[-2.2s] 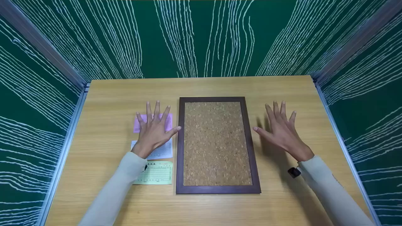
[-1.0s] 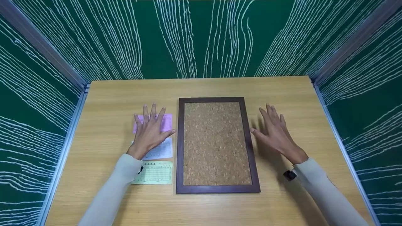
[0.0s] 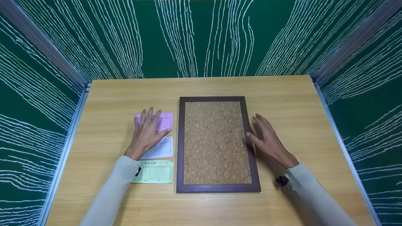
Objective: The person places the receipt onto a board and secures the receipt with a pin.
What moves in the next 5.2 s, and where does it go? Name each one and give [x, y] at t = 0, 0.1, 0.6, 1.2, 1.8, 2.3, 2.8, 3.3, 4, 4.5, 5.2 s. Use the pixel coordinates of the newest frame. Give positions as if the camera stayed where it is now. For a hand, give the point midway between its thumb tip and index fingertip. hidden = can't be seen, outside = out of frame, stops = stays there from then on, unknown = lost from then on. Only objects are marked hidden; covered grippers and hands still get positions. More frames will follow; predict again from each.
left hand: [174, 119] [174, 119] [172, 121] [166, 121] [159, 121] [156, 120] [151, 121] [148, 117] [145, 115] stops
right hand: [258, 123] [257, 124] [254, 126] [251, 128] stops

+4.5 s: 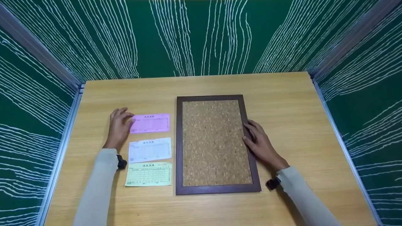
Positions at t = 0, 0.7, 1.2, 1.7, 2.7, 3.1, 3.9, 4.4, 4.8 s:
pink paper receipt: [150, 124] [150, 121] [149, 121] [150, 120] [152, 118] [153, 118] [157, 118] stops
left hand: [141, 117] [139, 116] [137, 114] [139, 112] [140, 111] [141, 110] [145, 109] stops

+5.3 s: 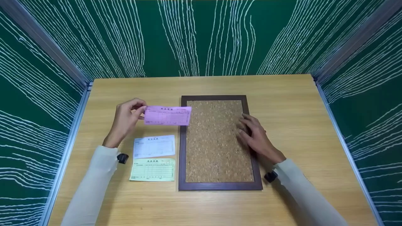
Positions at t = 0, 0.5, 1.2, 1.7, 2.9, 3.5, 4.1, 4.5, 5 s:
pink paper receipt: [168, 116] [171, 116] [176, 115] [180, 116] [190, 117] [193, 117] [202, 118] [209, 118] [211, 117]
left hand: [155, 106] [158, 106] [163, 105] [167, 106] [176, 107] [179, 108] [187, 109] [195, 109] [198, 107]
right hand: [247, 123] [241, 123] [232, 122] [227, 122] [219, 121] [222, 127] [230, 127] [237, 126] [240, 125]

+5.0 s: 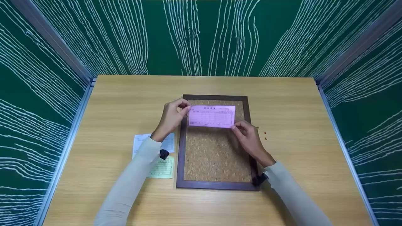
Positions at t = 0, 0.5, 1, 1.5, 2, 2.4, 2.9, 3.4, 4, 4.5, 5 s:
left hand: [199, 106] [202, 107] [202, 108] [204, 108] [205, 109] stops

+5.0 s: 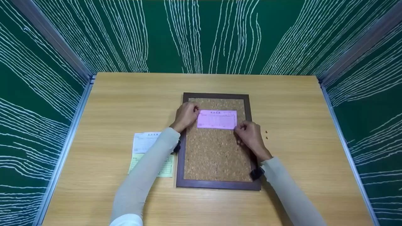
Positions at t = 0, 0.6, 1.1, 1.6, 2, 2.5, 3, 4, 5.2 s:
right hand: [245, 128] [244, 128] [250, 129] [254, 130] [260, 127] [264, 125] [267, 124] [273, 126] [274, 131]

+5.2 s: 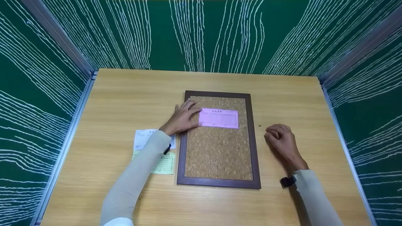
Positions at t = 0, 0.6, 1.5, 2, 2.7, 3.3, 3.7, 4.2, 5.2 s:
red push pin: hidden [267, 131] [266, 130] [267, 131] [269, 131] [268, 128] [266, 129] [263, 127] [257, 125]
right hand: [275, 130] [277, 129] [275, 129] [275, 131] [278, 129] [275, 126] [274, 127] [271, 125] [265, 123]

